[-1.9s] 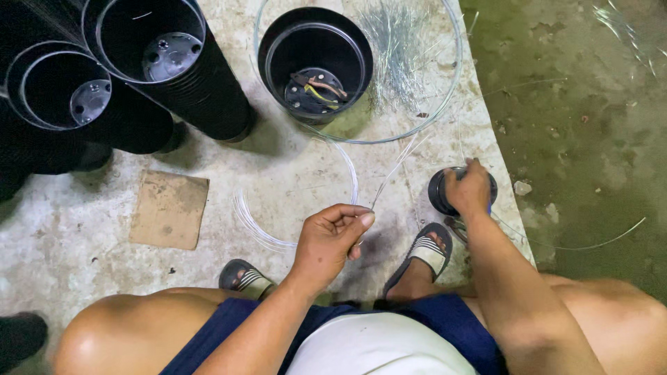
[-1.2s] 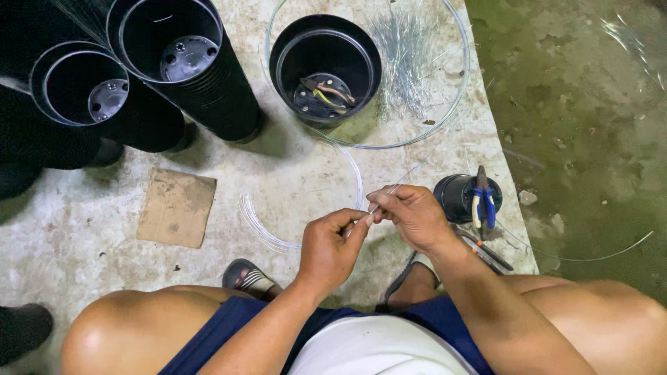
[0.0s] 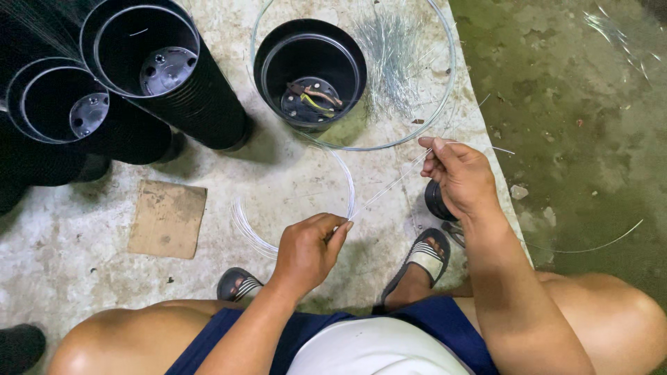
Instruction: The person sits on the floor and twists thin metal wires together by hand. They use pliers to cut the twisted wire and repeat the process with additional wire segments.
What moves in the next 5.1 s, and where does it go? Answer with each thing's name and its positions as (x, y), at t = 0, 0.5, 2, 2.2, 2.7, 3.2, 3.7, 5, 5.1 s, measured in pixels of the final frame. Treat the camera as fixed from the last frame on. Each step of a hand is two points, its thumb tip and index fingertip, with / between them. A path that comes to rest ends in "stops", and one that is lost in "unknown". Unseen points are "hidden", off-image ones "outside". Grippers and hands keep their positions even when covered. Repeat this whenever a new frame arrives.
thin twisted silver wire: (406, 173) (417, 174) (330, 137) (363, 152) (397, 155) hidden hidden hidden hidden
left hand: (349, 227)/(347, 225) (347, 228)/(344, 226) (341, 213)/(348, 201) (350, 219)/(355, 212) (358, 235)/(354, 217) (350, 240)/(345, 221) (313, 215)/(303, 196) (325, 244)/(316, 253) (320, 237)/(311, 246)
right hand: (438, 143)/(424, 144) (462, 135)/(450, 147) (354, 204)/(347, 195) (353, 208)/(346, 201) (401, 155)/(393, 155) (424, 92)/(428, 87) (366, 223)/(372, 229) (399, 158)/(397, 162) (402, 150)/(400, 155)

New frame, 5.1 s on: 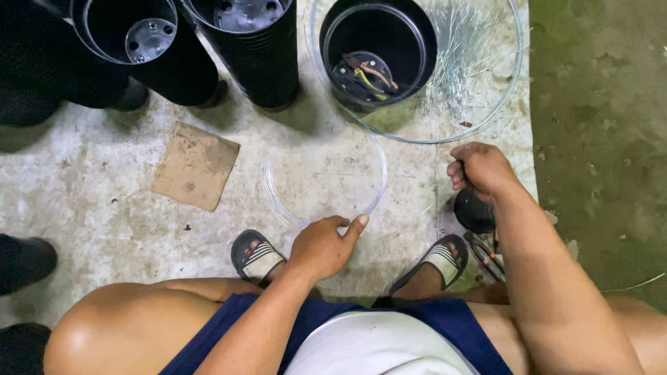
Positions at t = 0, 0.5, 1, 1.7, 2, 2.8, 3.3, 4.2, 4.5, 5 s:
thin curved silver wire: (448, 201) (390, 255) (367, 236) (364, 230) (382, 222) (345, 235) (346, 228) (414, 213) stops
left hand: (365, 220)/(346, 225) (304, 176)/(268, 156) (329, 165)/(337, 154) (367, 188)/(371, 182) (372, 197)/(376, 192) (339, 180)/(346, 177) (330, 181)/(336, 178) (277, 167)/(285, 163) (272, 170)/(280, 167) (267, 172)/(274, 168)
right hand: (457, 151)/(452, 155) (503, 170)/(498, 166) (437, 203)/(432, 191) (378, 235)/(370, 221) (401, 204)/(403, 170) (350, 253)/(350, 232) (350, 244)/(349, 238) (433, 225)/(440, 220) stops

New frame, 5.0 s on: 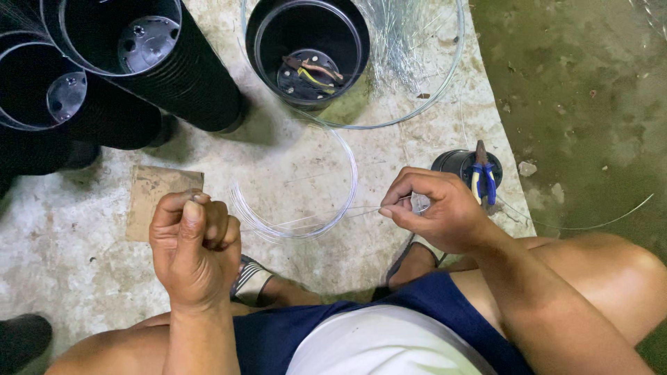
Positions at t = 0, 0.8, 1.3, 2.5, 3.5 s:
thin curved silver wire: (352, 209) (340, 202) (284, 182) (316, 168) (318, 177)
left hand: (190, 210)/(198, 204) (342, 217)/(335, 198) (341, 215)/(344, 213) (341, 221)/(336, 221) (350, 229)/(345, 233)
right hand: (385, 213)/(389, 209) (360, 207)/(363, 206) (352, 218)/(349, 219) (353, 221)/(351, 220) (363, 227)/(357, 229)

